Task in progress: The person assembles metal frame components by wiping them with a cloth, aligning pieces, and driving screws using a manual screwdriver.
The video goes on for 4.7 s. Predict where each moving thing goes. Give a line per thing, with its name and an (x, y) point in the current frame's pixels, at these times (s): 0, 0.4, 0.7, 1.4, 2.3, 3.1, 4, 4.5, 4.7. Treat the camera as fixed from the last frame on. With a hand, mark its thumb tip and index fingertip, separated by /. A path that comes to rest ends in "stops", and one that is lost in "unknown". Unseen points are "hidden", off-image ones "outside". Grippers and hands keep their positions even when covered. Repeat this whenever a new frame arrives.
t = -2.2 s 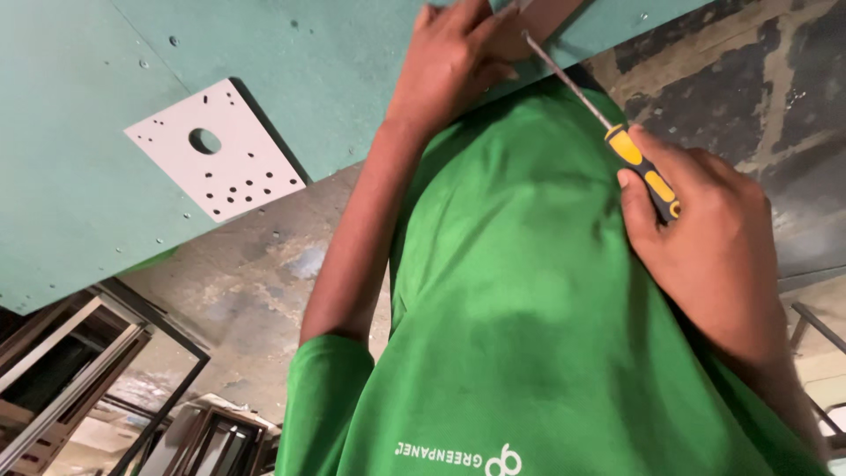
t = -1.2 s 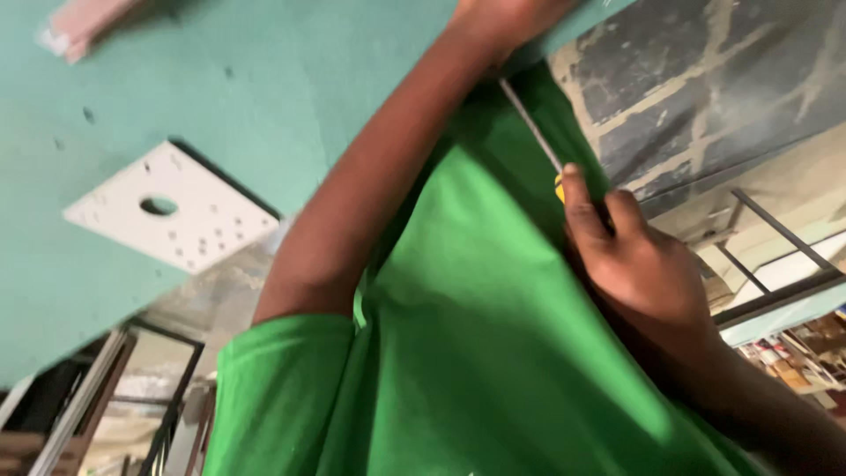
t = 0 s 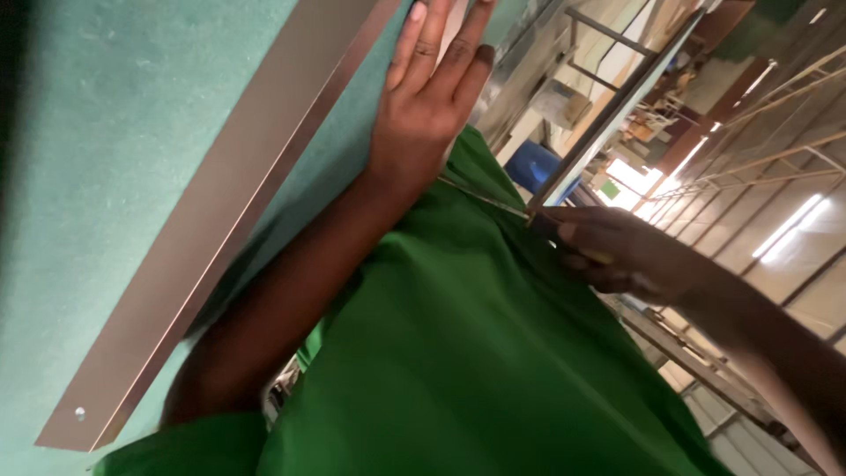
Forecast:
yellow and black screwdriver: (533, 218) (544, 193) (532, 238) (500, 235) (486, 211) outside (419, 449) (378, 471) outside
short brown mitred metal profile: (453, 26) (458, 9) outside outside (389, 5) (384, 262) outside (220, 253) (176, 182)
left hand: (455, 59)/(470, 55) (474, 61)/(488, 48) (484, 87)/(505, 74) (444, 97)/(470, 79) (387, 56)/(409, 20) (311, 182)/(327, 154) (439, 458)/(423, 462) outside outside
right hand: (570, 228)/(541, 217) (573, 237)/(551, 189) (557, 252)/(534, 238) (507, 263)/(495, 229) (500, 234)/(480, 193) outside outside (34, 304)/(46, 261) (36, 198)/(76, 164)

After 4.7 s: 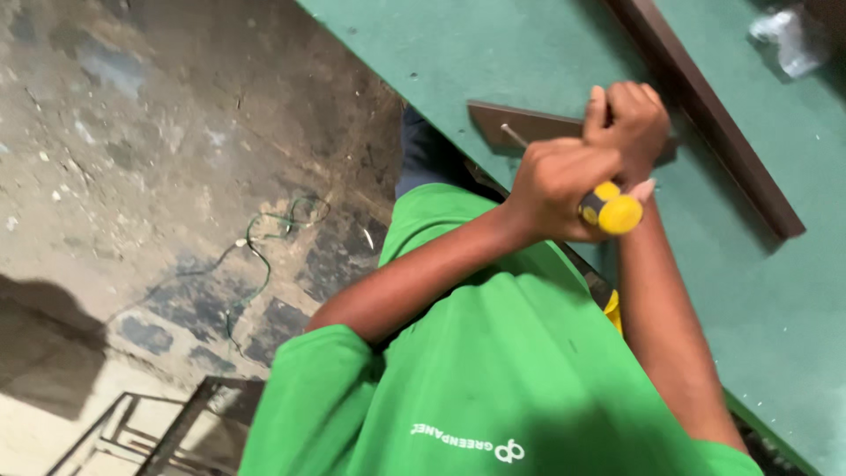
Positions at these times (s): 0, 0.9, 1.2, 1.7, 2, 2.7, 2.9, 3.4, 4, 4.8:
yellow and black screwdriver: (592, 198) (295, 146) (326, 141) (332, 139) (336, 141) (318, 139) (303, 110) (291, 95) (300, 66) (601, 221)
short brown mitred metal profile: (568, 132) (557, 122) (551, 137) (559, 159) (578, 170) (568, 228) (579, 226) (582, 222) (605, 182) (658, 196)
left hand: (633, 188)/(599, 182) (217, 149)/(237, 159) (237, 133)/(267, 149) (241, 123)/(270, 142) (245, 121)/(272, 142) (222, 109)/(249, 132) (193, 72)/(224, 104) (175, 44)/(211, 81) (170, 21)/(209, 55) (616, 158)/(606, 162)
right hand: (595, 91)/(610, 113) (584, 76)/(604, 102) (528, 162)/(555, 120) (590, 162)/(555, 159) (579, 181)/(563, 160) (581, 234)/(582, 210) (594, 228)/(599, 210) (600, 222)/(610, 213) (563, 176)/(577, 158) (606, 211)/(636, 156)

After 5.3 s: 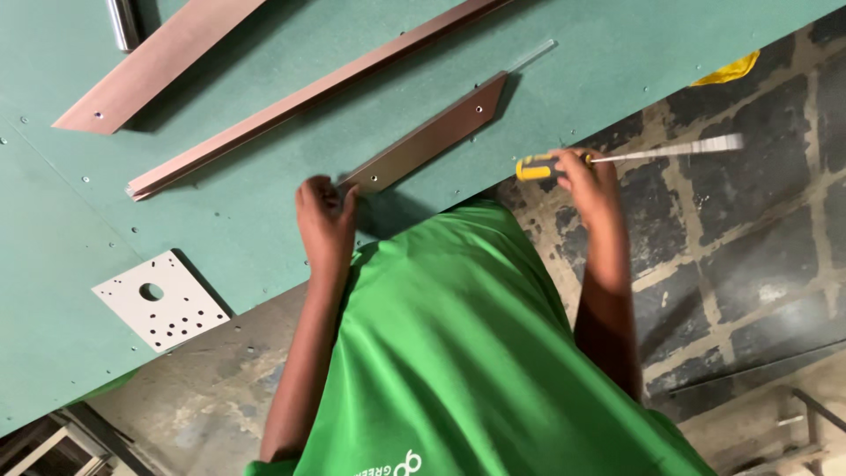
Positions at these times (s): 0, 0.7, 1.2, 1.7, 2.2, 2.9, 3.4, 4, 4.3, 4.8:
yellow and black screwdriver: (588, 160) (566, 148) (548, 154) (560, 147) (576, 148) (570, 141) (573, 122) (553, 118) (556, 122) (576, 93)
short brown mitred metal profile: (426, 141) (405, 122) (412, 114) (445, 101) (454, 111) (360, 52) (325, 29) stops
long brown mitred metal profile: (337, 79) (337, 79) (337, 79) (337, 79) (337, 79) (337, 79) (344, 118) (333, 119) (340, 119) (339, 167)
left hand: (356, 189)/(328, 181) (332, 151)/(304, 141) (322, 146)/(303, 129) (358, 145)/(340, 114) (442, 136)/(451, 102) (365, 88)/(348, 64) (361, 138)/(368, 103) (390, 77)/(382, 64) (446, 78)/(445, 42) (462, 104)/(469, 51)
right hand: (562, 160)/(557, 161) (552, 167)/(568, 146) (537, 169)/(552, 149) (545, 162)/(555, 148) (558, 154)/(566, 146) (551, 150)/(559, 137) (559, 130)/(560, 115) (552, 158)/(569, 116) (556, 160)/(569, 117) (597, 112)/(597, 92)

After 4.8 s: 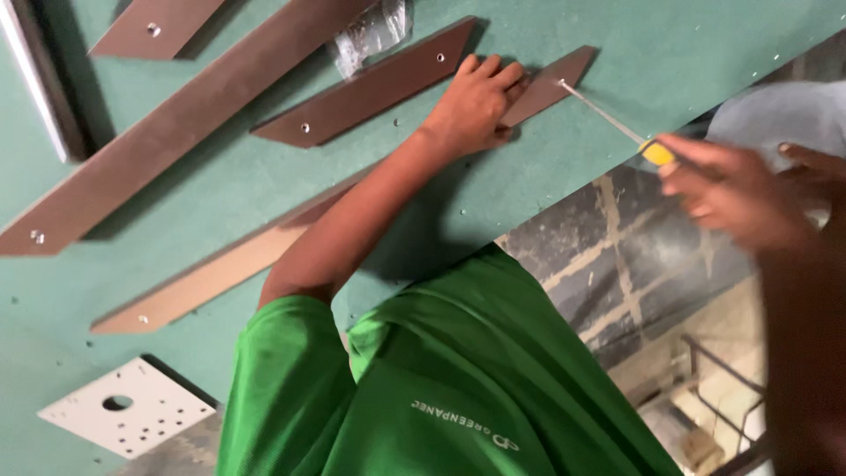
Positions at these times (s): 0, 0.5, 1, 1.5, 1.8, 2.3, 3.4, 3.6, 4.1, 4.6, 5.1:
yellow and black screwdriver: (646, 145) (666, 157) (651, 165) (689, 131) (731, 195) (645, 175) (688, 141) (715, 166) (662, 233) (413, 351) (352, 409)
long brown mitred metal profile: (350, 192) (347, 168) (365, 149) (355, 135) (349, 159) (334, 168) (402, 206) (418, 244) (393, 177) (373, 323) (296, 340)
left hand: (509, 134)/(531, 77) (496, 126)/(505, 100) (496, 125)/(506, 112) (508, 122)/(518, 121) (495, 129)/(497, 137) (494, 134)/(499, 135) (477, 135)/(494, 91) (503, 125)/(505, 79) (196, 285)/(110, 263) (293, 296)/(205, 251) (254, 325)/(225, 307)
right hand: (673, 177)/(668, 146) (683, 187)/(663, 169) (683, 178)/(647, 167) (647, 183)/(625, 170) (739, 209)/(728, 202) (650, 177)/(637, 182) (675, 169)/(682, 142) (709, 196)/(723, 160) (656, 258)/(666, 229) (419, 376)/(418, 333) (368, 427)/(351, 407)

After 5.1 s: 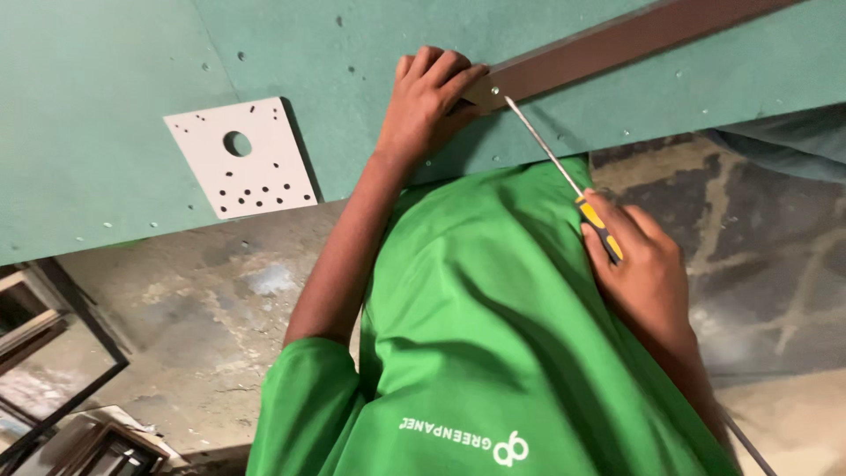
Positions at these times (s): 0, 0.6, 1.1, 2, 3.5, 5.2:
yellow and black screwdriver: (583, 198) (566, 171) (543, 138) (548, 170) (536, 159) (478, 221)
long brown mitred metal profile: (648, 33) (660, 2) outside (609, 28) outside outside
left hand: (477, 114)/(484, 65) (479, 109)/(494, 69) (463, 122)/(479, 84) (483, 124)/(499, 85) (579, 157)/(554, 153) (524, 276)/(511, 256)
right hand: (586, 227)/(590, 190) (576, 212)/(574, 176) (584, 259)/(585, 220) (550, 258)/(553, 204) (561, 101)/(555, 94) outside/(553, 13)

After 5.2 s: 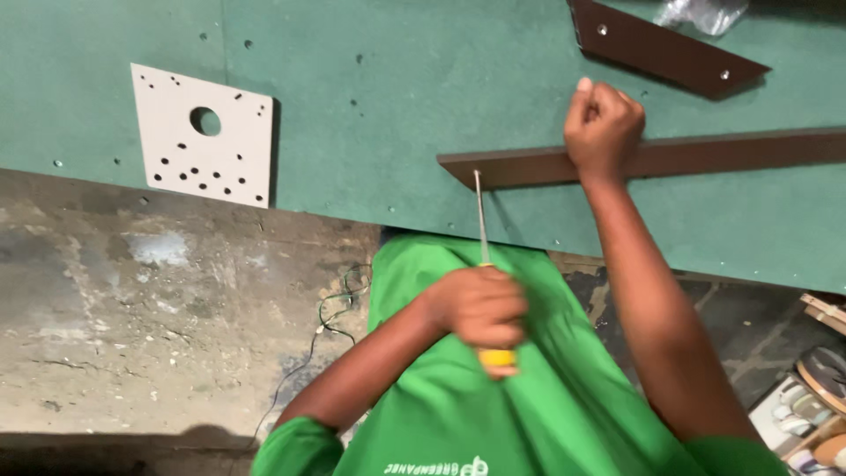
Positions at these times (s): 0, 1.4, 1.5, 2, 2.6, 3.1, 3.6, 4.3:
yellow and black screwdriver: (486, 267) outside outside stops
long brown mitred metal profile: (687, 156) (707, 198) (713, 194) (682, 192) (668, 208) (660, 185) (673, 160) (673, 160)
left hand: (513, 330)/(503, 309) outside (485, 143)/(496, 106) (501, 204)/(514, 168) (501, 236)/(522, 217) (498, 172)/(503, 153) (533, 69)/(563, 26) (568, 26)/outside
right hand: (585, 82)/(594, 119) (595, 106)/(600, 141) (611, 107)/(609, 141) (665, 197)/(679, 193) (690, 166)/(672, 176) (638, 189)/(601, 209) (612, 179)/(588, 199) (617, 188)/(584, 206)

